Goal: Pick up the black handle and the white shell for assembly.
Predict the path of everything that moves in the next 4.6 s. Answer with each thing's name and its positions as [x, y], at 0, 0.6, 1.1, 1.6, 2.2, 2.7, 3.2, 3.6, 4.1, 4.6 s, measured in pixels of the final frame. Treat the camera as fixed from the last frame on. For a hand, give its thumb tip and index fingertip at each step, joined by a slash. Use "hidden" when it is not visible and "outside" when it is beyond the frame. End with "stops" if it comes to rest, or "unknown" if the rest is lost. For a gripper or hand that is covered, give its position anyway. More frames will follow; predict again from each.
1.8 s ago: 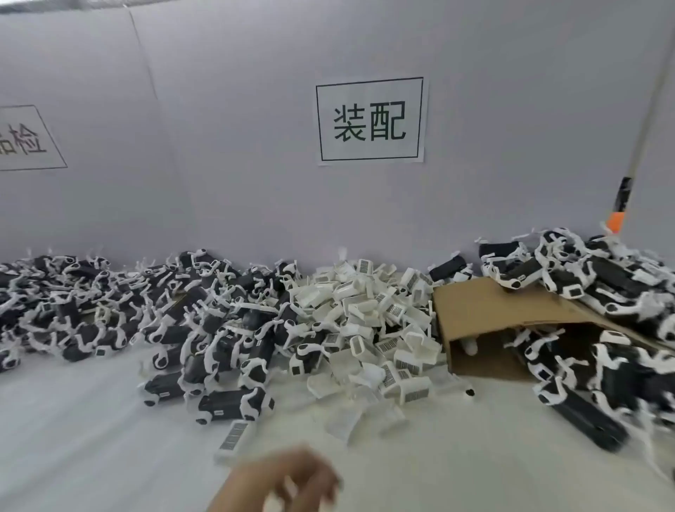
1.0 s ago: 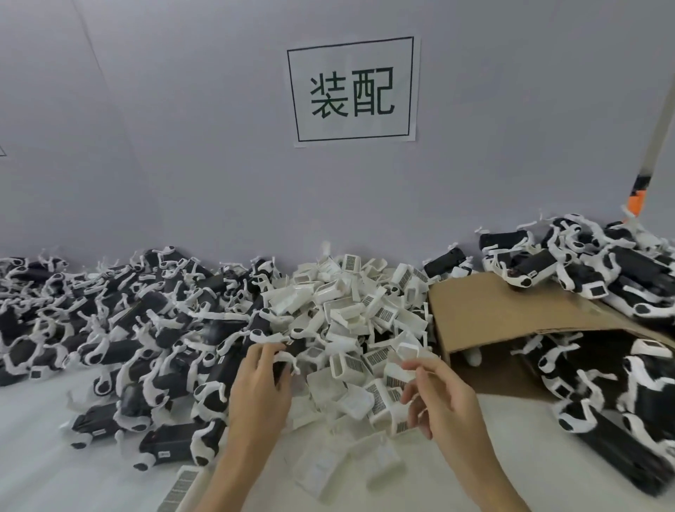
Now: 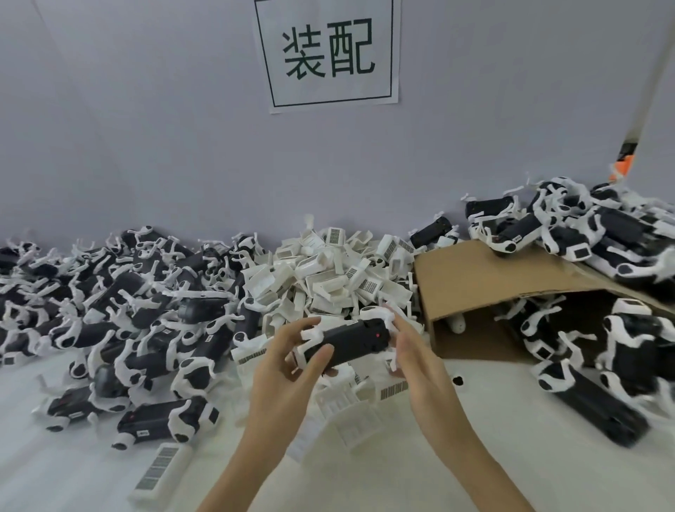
black handle with white legs: [348, 341] [336, 362] [436, 337] [531, 392] stops
black handle with white legs: hidden hidden hidden hidden [250, 325] [347, 345] [351, 331] [341, 344] [346, 346] [355, 347]
left hand: [328, 347]/[318, 322] [302, 331]/[316, 335] [253, 339]/[252, 336] [200, 371]/[198, 349] [200, 327]/[211, 311] [329, 378]/[337, 347] [313, 339]/[328, 322] [308, 337]/[315, 349] [329, 373]/[316, 317] [322, 378]/[334, 326]
right hand: [401, 331]/[381, 308] [360, 365]/[368, 348] [411, 357]/[401, 363] [462, 360]/[453, 359] [391, 352]/[375, 360] [382, 319]/[358, 342] [388, 323]/[377, 323] [371, 335]/[352, 351] [360, 377]/[366, 325] [365, 364]/[382, 307]

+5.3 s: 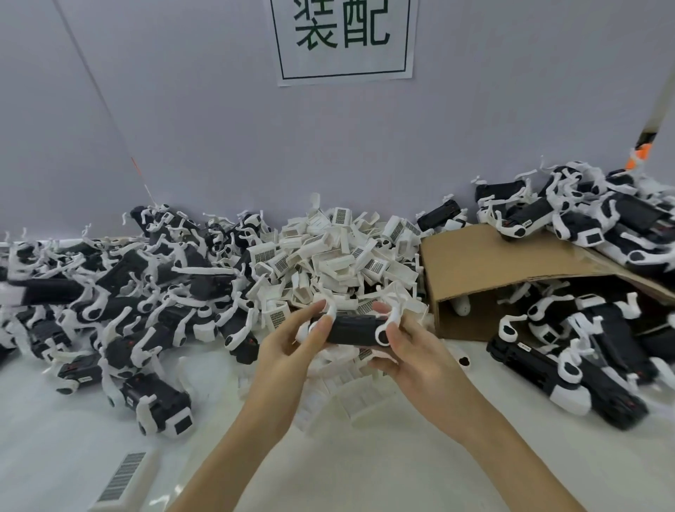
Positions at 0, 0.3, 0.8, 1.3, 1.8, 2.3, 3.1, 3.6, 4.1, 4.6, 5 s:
black handle with white legs: [353, 329] [352, 328] [367, 336] [364, 344] [352, 333] [351, 340] [356, 340] [312, 369] [324, 325] [332, 329] [338, 336]
white shell with barcode: hidden hidden hidden hidden hidden hidden hidden hidden hidden [415, 294] [412, 321]
left hand: [336, 318]/[330, 301] [333, 322]/[324, 294] [360, 361]/[357, 299] [336, 320]/[359, 312] [337, 347]/[333, 305] [322, 354]/[330, 313] [346, 324]/[344, 323] [246, 304]/[287, 334] [321, 319]/[299, 307] [328, 322]/[304, 312] [337, 329]/[309, 314]
right hand: [383, 318]/[364, 309] [376, 329]/[368, 312] [356, 354]/[364, 321] [355, 365]/[371, 328] [360, 353]/[374, 295] [348, 374]/[364, 325] [380, 312]/[361, 355] [308, 415]/[326, 348] [405, 313]/[390, 287] [423, 307]/[423, 282] [405, 328]/[424, 298]

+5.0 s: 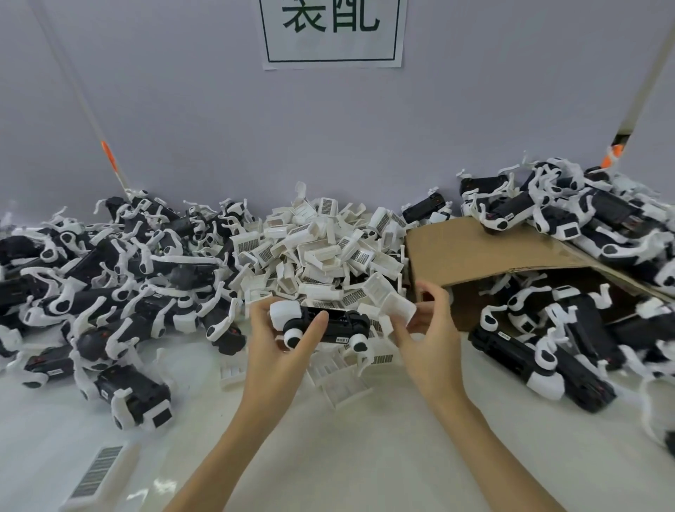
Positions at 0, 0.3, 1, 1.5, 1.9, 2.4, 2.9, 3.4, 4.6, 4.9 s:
black handle with white legs: [324, 325] [349, 343] [347, 342] [329, 331] [346, 348] [355, 356] [335, 334] [333, 338] [343, 334] [343, 331]
white shell with barcode: [397, 310] [397, 304] [384, 307] [383, 314] [353, 324] [363, 309] [368, 304] [336, 325] [358, 330] [345, 336]
left hand: [323, 318]/[294, 304] [347, 333]/[323, 311] [334, 322]/[329, 309] [316, 309]/[305, 306] [331, 323]/[327, 316] [388, 375]/[353, 322] [292, 303]/[307, 317] [296, 304]/[314, 308] [342, 344]/[362, 330] [344, 352]/[327, 287]
right hand: [391, 317]/[410, 288] [399, 303]/[406, 301] [387, 307]/[389, 309] [393, 292]/[372, 287] [367, 336]/[346, 311] [357, 315]/[361, 314] [378, 308]/[361, 282] [335, 348]/[333, 299] [365, 325]/[346, 309] [346, 347]/[354, 316]

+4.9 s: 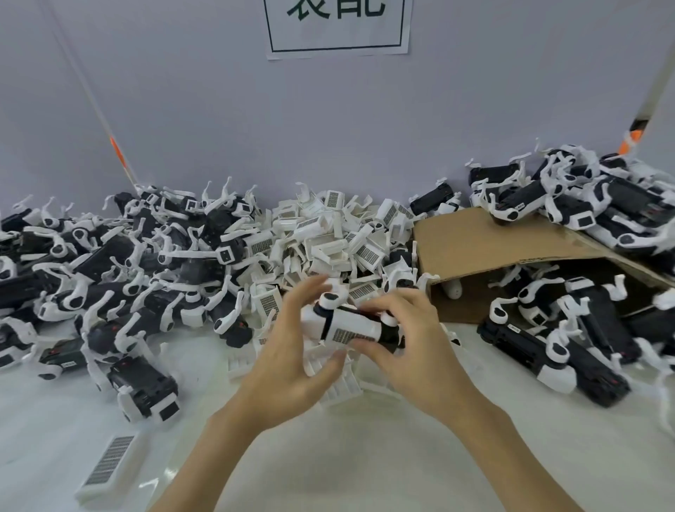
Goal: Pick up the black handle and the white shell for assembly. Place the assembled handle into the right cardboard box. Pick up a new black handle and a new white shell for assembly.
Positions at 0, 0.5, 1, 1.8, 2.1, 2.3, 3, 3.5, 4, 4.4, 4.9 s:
black handle with white legs: [349, 324] [350, 320] [336, 322] [350, 311] [353, 317] [341, 321] [350, 292] [598, 149] [440, 218] stops
white shell with barcode: [351, 328] [354, 326] [344, 319] hidden hidden hidden [352, 290] hidden hidden hidden hidden
black handle with white legs: [406, 283] [406, 283] [406, 283] [406, 283] [406, 283] [406, 283] [406, 283] [406, 283] [406, 283] [412, 306] [397, 290]
left hand: [350, 345]/[332, 279] [343, 327]/[334, 291] [335, 303]/[333, 297] [357, 317]/[332, 312] [334, 309]/[331, 320] [340, 308]/[332, 317] [302, 294]/[320, 281] [322, 314]/[339, 329] [342, 329]/[350, 347] [350, 337]/[356, 350] [394, 360]/[373, 305]
right hand: [352, 340]/[360, 309] [352, 336]/[360, 303] [364, 340]/[356, 291] [359, 329]/[353, 292] [338, 338]/[335, 305] [353, 338]/[346, 298] [374, 296]/[369, 288] [483, 173]/[454, 196] [411, 293]/[412, 267] [433, 286]/[422, 274] [425, 259]/[419, 246]

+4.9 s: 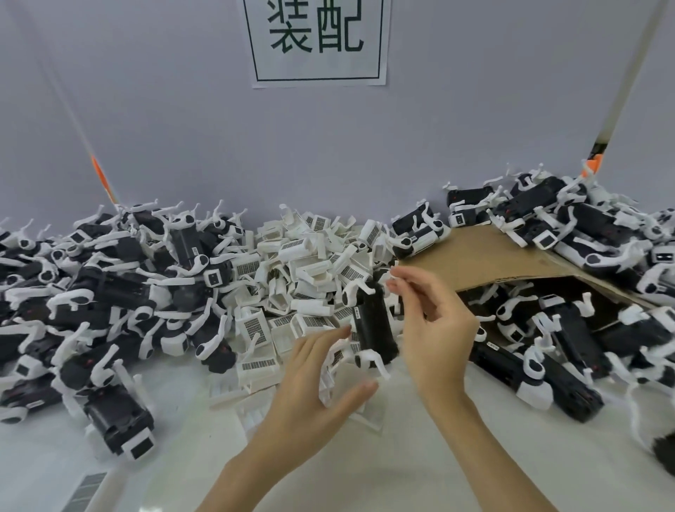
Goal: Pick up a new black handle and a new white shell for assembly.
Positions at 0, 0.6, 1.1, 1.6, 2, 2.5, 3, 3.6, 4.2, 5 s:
black handle with white legs: [372, 321] [317, 334] [319, 334] [325, 336] [332, 347] [314, 337] [314, 361] [301, 358] [290, 346] [242, 344]
left hand: [377, 384]/[356, 328] [297, 329]/[308, 347] [319, 330]/[317, 330] [313, 332]/[314, 319] [310, 335]/[319, 298] [302, 321]/[298, 301] [321, 329]/[332, 320] [336, 371]/[306, 312] [302, 319]/[318, 327] [200, 302]/[238, 323]
right hand: [405, 282]/[400, 269] [353, 312]/[355, 288] [357, 317]/[344, 314] [358, 319]/[351, 309] [385, 306]/[368, 313] [345, 338]/[340, 306] [322, 367]/[322, 325] [330, 363]/[342, 306] [345, 331]/[339, 324] [358, 342]/[347, 333]

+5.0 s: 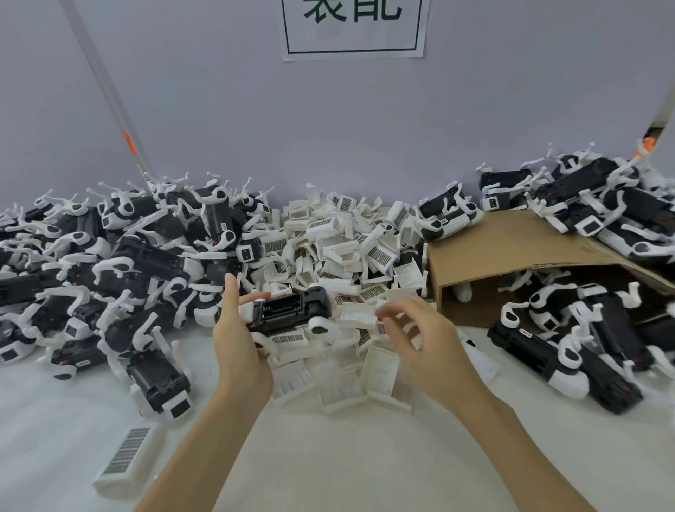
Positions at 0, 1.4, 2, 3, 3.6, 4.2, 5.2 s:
black handle with white legs: [285, 312] [364, 356] [362, 357] [349, 343] [357, 322] [363, 330] [359, 321]
white shell with barcode: [358, 315] [372, 316] [355, 313] [351, 327] [357, 309] [363, 318] [358, 326]
left hand: [234, 274]/[270, 297] [340, 317]/[357, 311] [346, 320]/[353, 334] [331, 293]/[336, 293] [357, 321]/[350, 301] [363, 328]/[357, 306] [347, 323]/[340, 288]
right hand: [386, 322]/[376, 312] [385, 305]/[371, 298] [366, 333]/[355, 298] [342, 353]/[343, 305] [359, 339]/[366, 294] [357, 343]/[364, 307] [366, 333]/[365, 310]

